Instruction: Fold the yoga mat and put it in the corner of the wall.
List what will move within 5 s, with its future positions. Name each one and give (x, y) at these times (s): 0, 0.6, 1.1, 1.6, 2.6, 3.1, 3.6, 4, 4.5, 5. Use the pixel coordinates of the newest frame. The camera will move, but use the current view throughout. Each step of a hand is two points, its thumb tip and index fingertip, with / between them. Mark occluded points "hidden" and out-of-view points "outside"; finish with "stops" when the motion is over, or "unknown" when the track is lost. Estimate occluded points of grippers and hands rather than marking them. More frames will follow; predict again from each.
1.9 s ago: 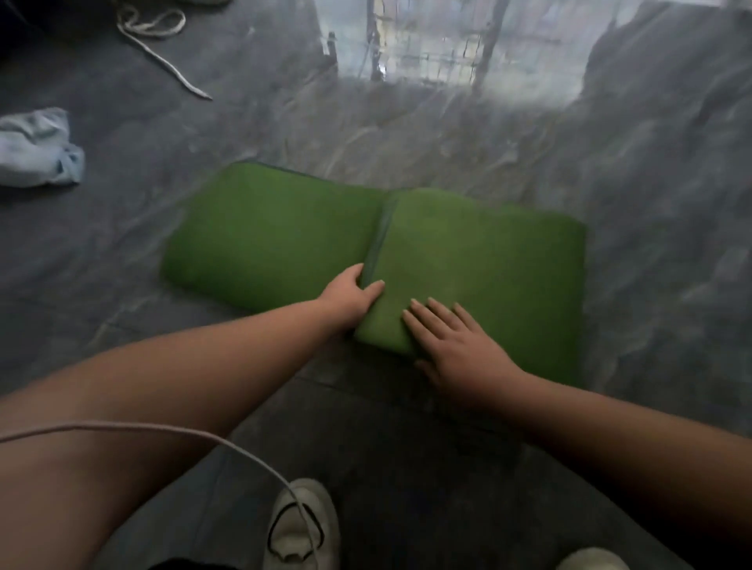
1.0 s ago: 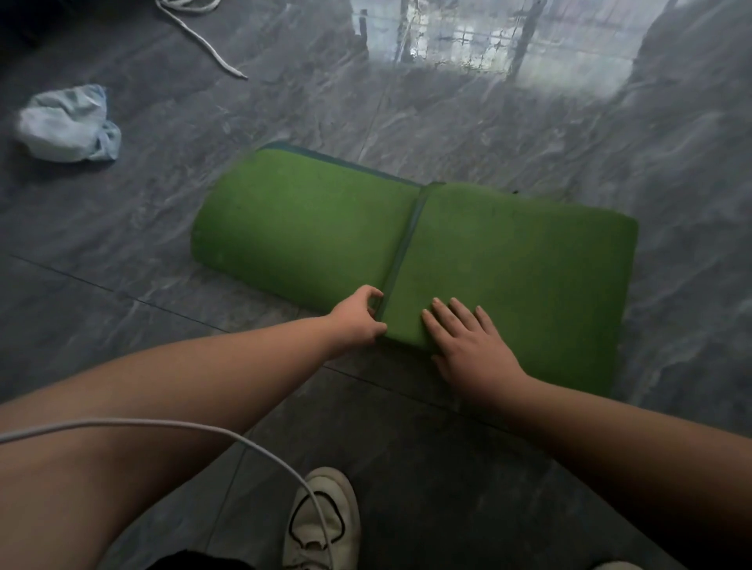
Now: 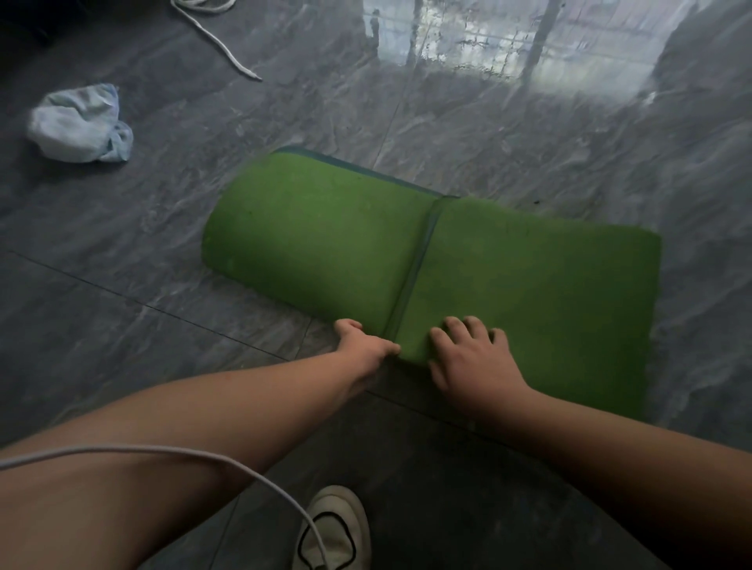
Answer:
green yoga mat: (423, 275) (476, 236) outside outside (737, 230) (704, 260) (699, 259) (699, 259) (740, 283) (731, 236)
left hand: (400, 350)/(362, 328) (412, 318)/(405, 262) (709, 302)/(712, 260) outside (621, 153)/outside (569, 192)/(622, 77) (561, 175)/(590, 121) (583, 175)/(590, 117) (620, 226)/(585, 70) (606, 169)/(588, 70)
right hand: (429, 360)/(432, 325) (492, 288)/(495, 247) outside outside outside outside outside outside outside outside

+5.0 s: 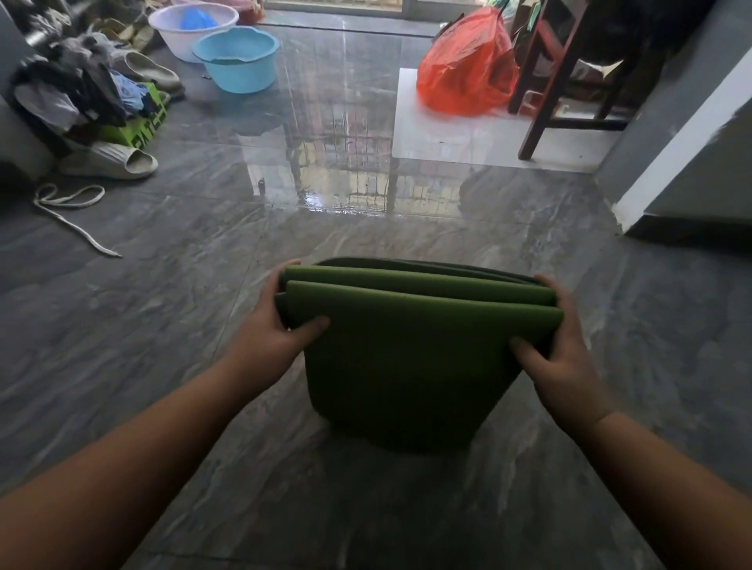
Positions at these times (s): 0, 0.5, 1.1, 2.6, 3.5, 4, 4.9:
green yoga mat: (414, 350) (410, 276) (398, 419) (402, 436) (405, 447) stops
left hand: (329, 321)/(304, 262) (312, 299)/(291, 231) (306, 524)/(325, 477) (409, 491)/(400, 440) (382, 389)/(366, 349) (367, 389)/(363, 352) (342, 445)/(315, 444)
right hand: (508, 337)/(534, 277) (516, 309)/(537, 274) (490, 512)/(483, 489) (438, 498)/(447, 443) (427, 382)/(441, 348) (431, 391)/(445, 352) (454, 449)/(487, 429)

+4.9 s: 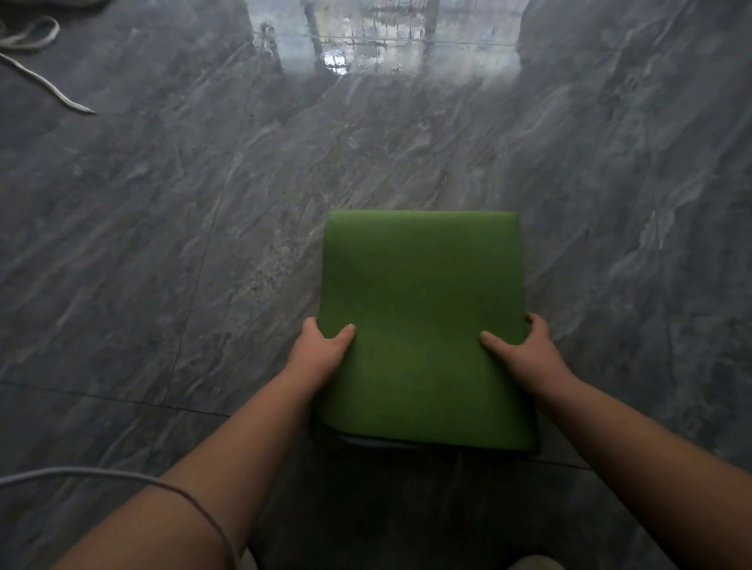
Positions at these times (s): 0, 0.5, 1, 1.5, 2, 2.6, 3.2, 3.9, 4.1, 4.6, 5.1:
green yoga mat: (424, 328) (443, 317) hidden hidden hidden hidden hidden hidden hidden hidden outside
left hand: (353, 325)/(325, 323) (331, 301)/(310, 311) unknown
right hand: (480, 335)/(521, 315) (557, 339)/(584, 311) unknown

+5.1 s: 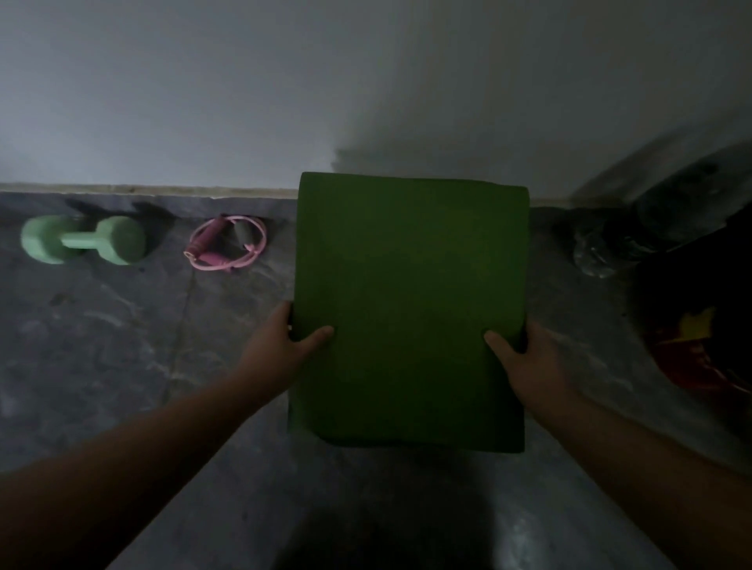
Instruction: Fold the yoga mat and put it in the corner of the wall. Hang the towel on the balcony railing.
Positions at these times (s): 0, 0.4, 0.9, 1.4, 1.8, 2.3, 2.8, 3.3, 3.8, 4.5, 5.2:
green yoga mat: (410, 313) (402, 303) (400, 313) (398, 319) (394, 317) (396, 316) (397, 319) (397, 318) (386, 277) stops
left hand: (332, 331)/(312, 308) (336, 316)/(312, 305) (336, 322)/(315, 318) (336, 324)/(302, 311) (378, 382)/(365, 330) (377, 402)/(365, 351) (361, 296)/(342, 246) (365, 296)/(360, 249) (254, 340)/(269, 249) unknown
right hand: (487, 334)/(497, 317) (465, 320)/(479, 309) (459, 325)/(484, 312) (452, 322)/(482, 315) (437, 367)/(457, 315) (423, 398)/(434, 353) (438, 309)/(460, 266) (432, 302)/(452, 257) (647, 382)/(614, 296) unknown

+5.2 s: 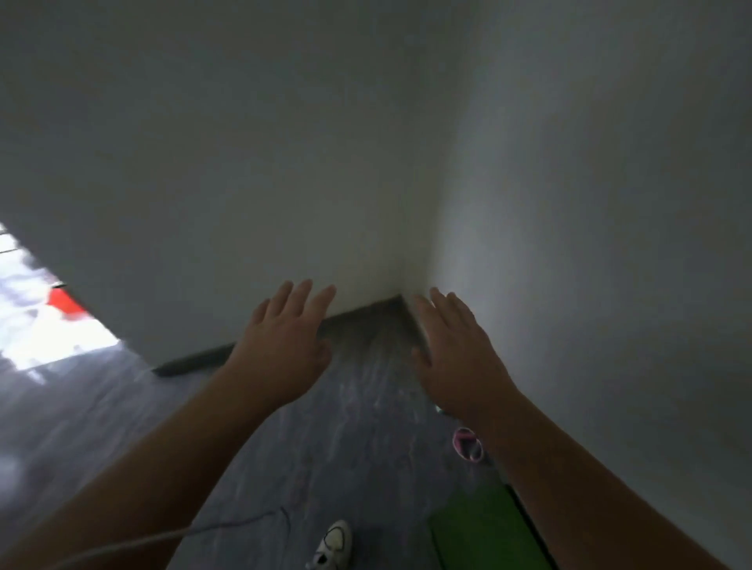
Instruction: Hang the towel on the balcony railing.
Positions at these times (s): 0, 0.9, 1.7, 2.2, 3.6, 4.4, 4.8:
right hand: (415, 344)/(419, 292) outside outside outside outside outside outside

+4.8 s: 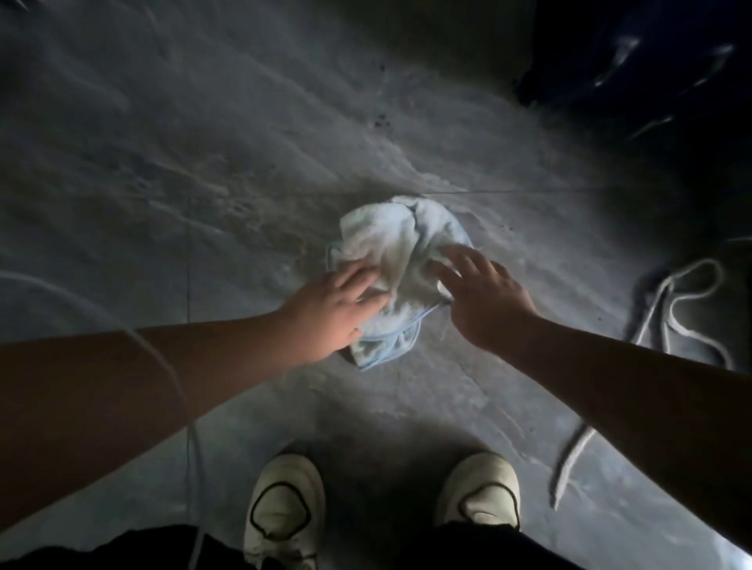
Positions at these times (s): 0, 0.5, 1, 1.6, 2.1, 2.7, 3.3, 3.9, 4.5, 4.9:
light blue cartoon-print towel: (397, 273) (398, 269) (409, 347) hidden hidden hidden hidden hidden hidden hidden
left hand: (353, 334)/(380, 295) (354, 309)/(367, 302) (54, 172)/(206, 117) unknown
right hand: (458, 306)/(431, 266) (456, 288)/(457, 269) unknown

